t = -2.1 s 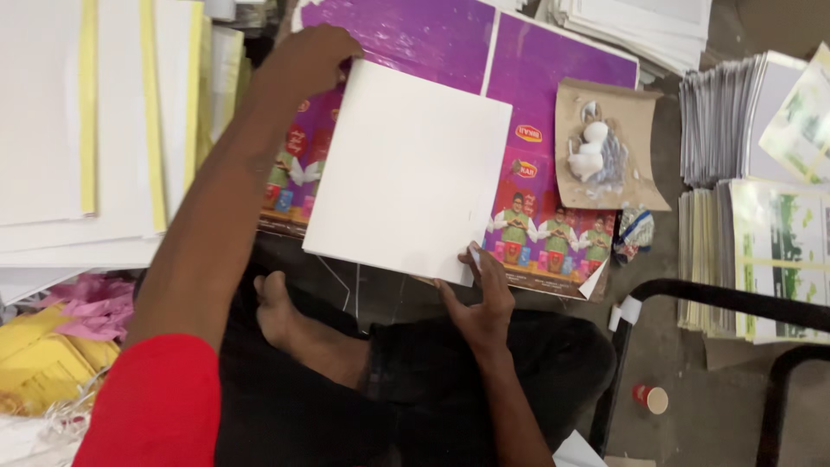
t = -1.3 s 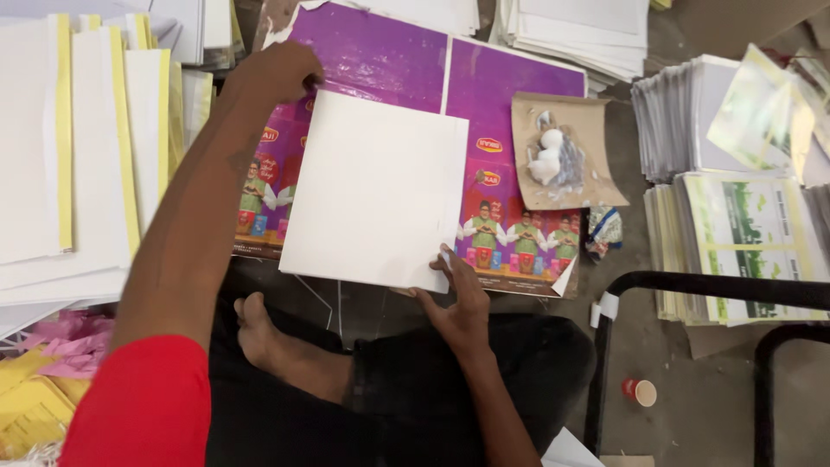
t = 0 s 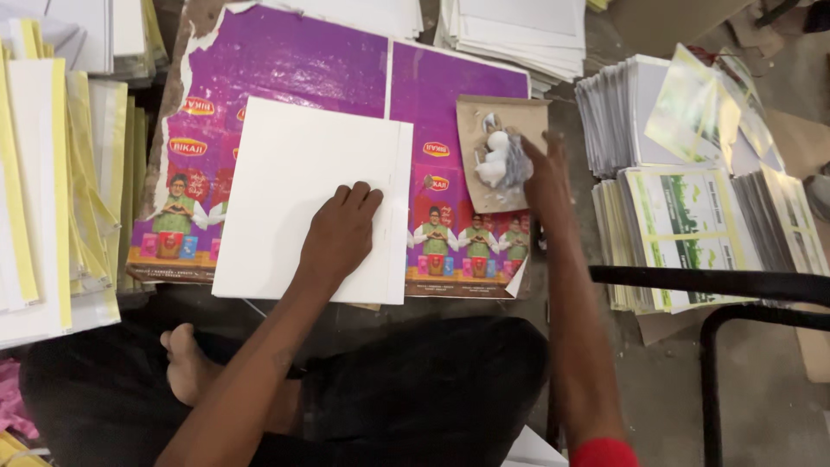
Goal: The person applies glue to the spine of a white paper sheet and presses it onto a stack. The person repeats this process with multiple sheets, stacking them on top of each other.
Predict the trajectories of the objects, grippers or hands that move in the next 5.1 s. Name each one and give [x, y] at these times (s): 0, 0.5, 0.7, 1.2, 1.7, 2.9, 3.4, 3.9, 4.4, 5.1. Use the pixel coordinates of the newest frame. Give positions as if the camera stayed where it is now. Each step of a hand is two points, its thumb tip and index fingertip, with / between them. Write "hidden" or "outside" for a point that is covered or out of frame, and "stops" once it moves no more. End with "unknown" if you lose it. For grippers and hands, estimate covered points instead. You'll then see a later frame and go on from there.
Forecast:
left hand: [364, 221]/[374, 196] [364, 222]/[377, 197] [363, 220]/[377, 193] [364, 220]/[379, 194] [361, 220]/[376, 190] [411, 226]/[380, 191] [384, 223]/[374, 228] [383, 223]/[372, 216] [394, 206]/[371, 202] [382, 207]/[365, 194]
right hand: [539, 180]/[522, 139] [545, 171]/[520, 155] [531, 184]/[523, 154] [435, 145]/[415, 125] [437, 206]/[402, 193] [460, 289]/[439, 266] [449, 278]/[444, 252] [410, 225]/[439, 178] [398, 207]/[450, 162] [393, 190]/[456, 150]

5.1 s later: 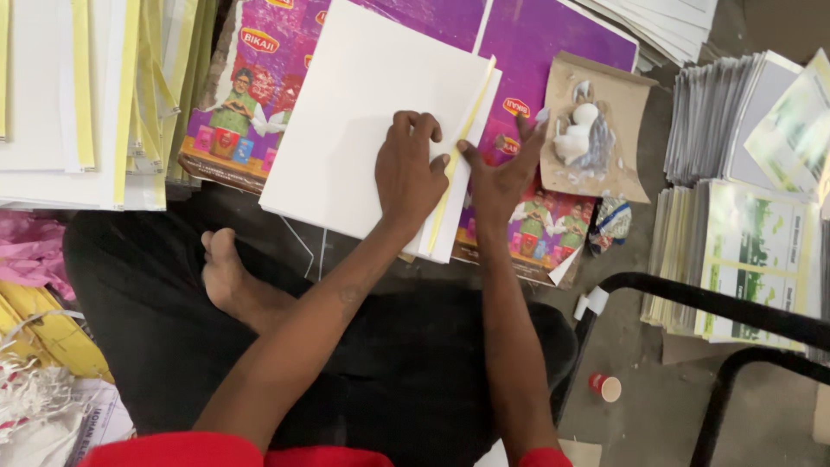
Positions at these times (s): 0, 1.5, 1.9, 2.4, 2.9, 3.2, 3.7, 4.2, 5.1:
white paper sheet with yellow spine: [376, 126] [374, 137] [340, 126] [4, 4] [16, 38] stops
left hand: [447, 160]/[434, 141] [374, 126]/[327, 84] [280, 130]/[246, 97] outside [403, 146]/[426, 122] [421, 147]/[432, 130] [420, 157]/[434, 130] [418, 152]/[431, 136] [443, 173]/[432, 168]
right hand: [461, 143]/[543, 115] [444, 266]/[526, 269] [455, 264]/[526, 262] [455, 271]/[502, 240] [504, 162]/[523, 111] [493, 108]/[501, 63] [489, 151]/[474, 117] [419, 307]/[434, 249] [452, 289]/[483, 254]

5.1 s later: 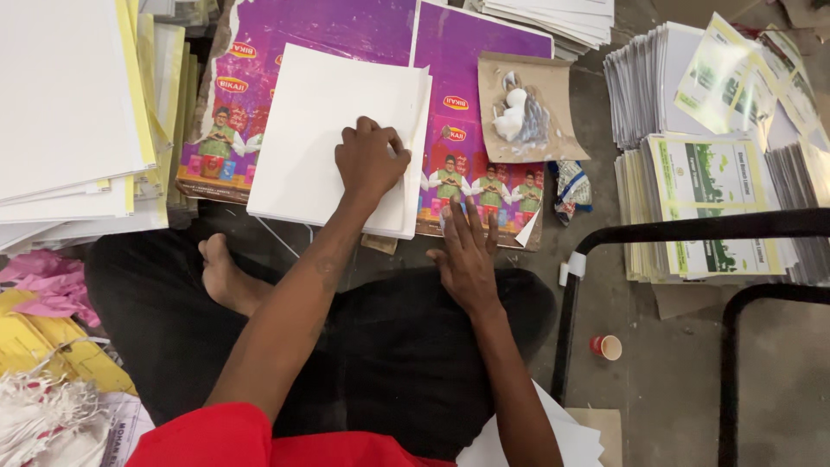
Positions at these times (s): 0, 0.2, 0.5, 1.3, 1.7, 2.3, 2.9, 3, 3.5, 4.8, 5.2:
white paper sheet with yellow spine: [340, 137] [336, 135] [338, 133] [345, 141] [346, 133] [352, 138] [315, 126] [311, 111] [311, 115] [241, 153] [149, 144]
white paper sheet with yellow spine: hidden hidden hidden hidden hidden hidden [392, 152] [392, 152] [392, 152] [370, 208] [392, 284]
left hand: [405, 158]/[395, 155] [398, 154]/[391, 156] [398, 153]/[390, 155] [398, 153]/[394, 133] [398, 150]/[398, 142] [399, 140]/[388, 115] [273, 141]/[229, 101] [259, 128]/[218, 89] [255, 129]/[227, 96] [116, 199]/[77, 151] unknown
right hand: [429, 248]/[445, 207] [435, 243]/[449, 204] [439, 206]/[473, 159] [420, 74]/[465, 13] [415, 145]/[457, 78] [408, 224]/[455, 185] [430, 236]/[468, 209] [433, 237]/[468, 209] [431, 233]/[471, 206] [368, 253]/[415, 212] [482, 347]/[485, 325]

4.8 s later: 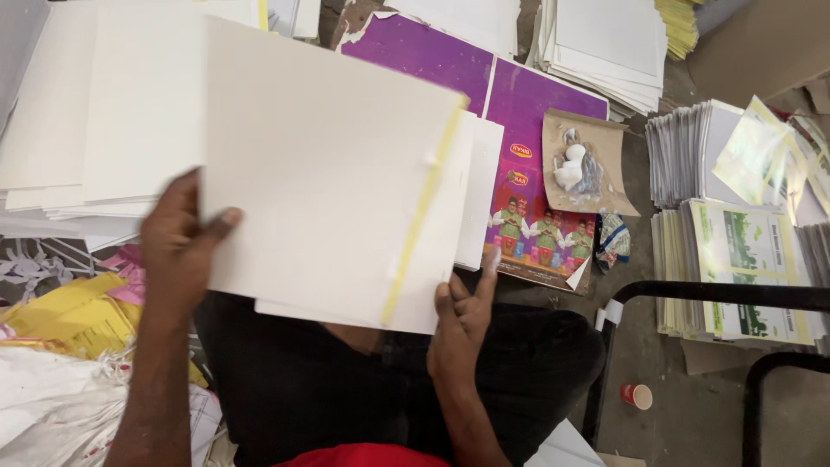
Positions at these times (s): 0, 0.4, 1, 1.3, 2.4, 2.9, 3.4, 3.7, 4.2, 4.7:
white paper sheet with yellow spine: [324, 175] [244, 157] [124, 130] stops
white paper sheet with yellow spine: [434, 240] [442, 313] [565, 290] [481, 163] [380, 165] [381, 164] [383, 160] [380, 160] [376, 155] [413, 157]
plain white paper sheet: [482, 182] [482, 182] [388, 162] [356, 148] [389, 84] [401, 85] [418, 79] [417, 79] hidden hidden
right hand: [441, 285]/[485, 251] [532, 386]/[535, 365] [614, 384]/[637, 362] [523, 255]/[590, 238] [432, 203]/[473, 176] [429, 206]/[465, 170] [434, 203]/[464, 163] [432, 202]/[470, 162] [430, 203]/[479, 170] [460, 208]/[519, 182]

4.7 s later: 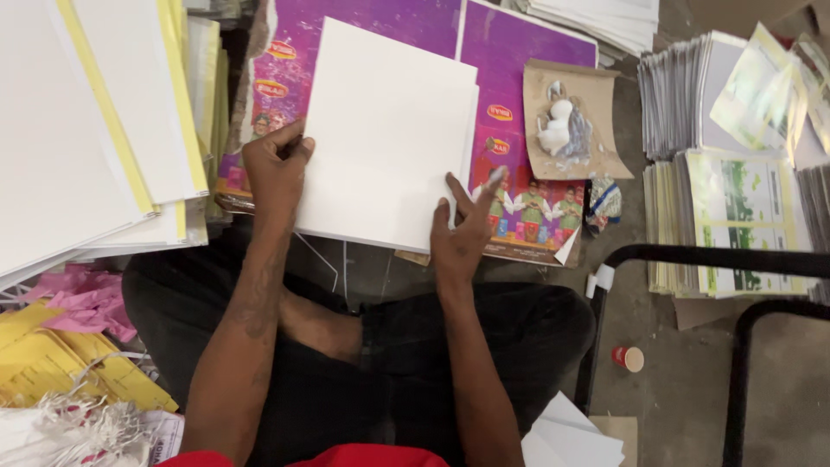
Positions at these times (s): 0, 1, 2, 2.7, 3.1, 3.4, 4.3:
left hand: [314, 140]/[305, 115] [317, 137]/[309, 116] [311, 137]/[309, 122] [313, 142]/[306, 124] [316, 144]/[307, 123] [315, 147]/[307, 124] [434, 150]/[441, 131]
right hand: [444, 199]/[511, 167] [445, 197]/[507, 164] [438, 191]/[493, 149] [428, 201]/[484, 142] [430, 200]/[479, 150] [431, 201]/[480, 151] [449, 192]/[496, 144]

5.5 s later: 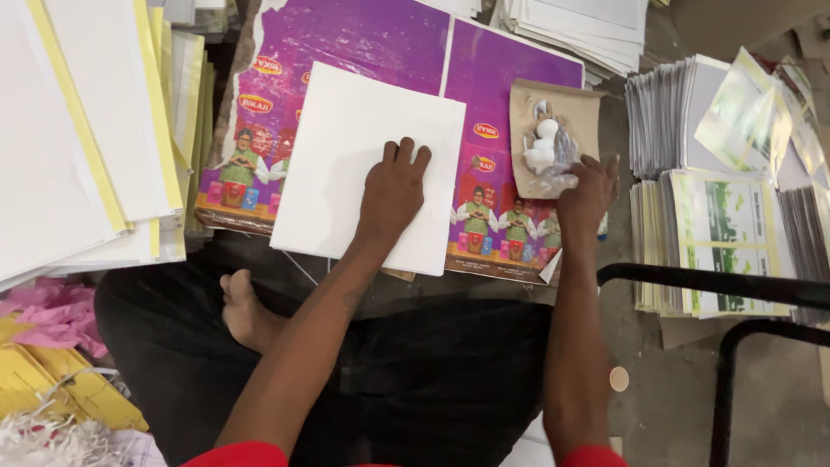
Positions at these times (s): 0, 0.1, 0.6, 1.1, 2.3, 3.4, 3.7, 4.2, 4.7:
left hand: [409, 175]/[420, 152] [407, 175]/[419, 152] [404, 174]/[417, 148] [404, 171]/[415, 145] [408, 170]/[417, 149] [421, 166]/[418, 150] [434, 166]/[419, 157] [434, 176]/[423, 177] [429, 172]/[414, 155]
right hand: [576, 190]/[563, 166] [559, 187]/[550, 153] [486, 130]/[464, 100] [476, 206]/[441, 184] [458, 232]/[480, 201] [444, 211]/[488, 180] [431, 212]/[472, 168] [441, 201]/[489, 171] [439, 159]/[481, 120]

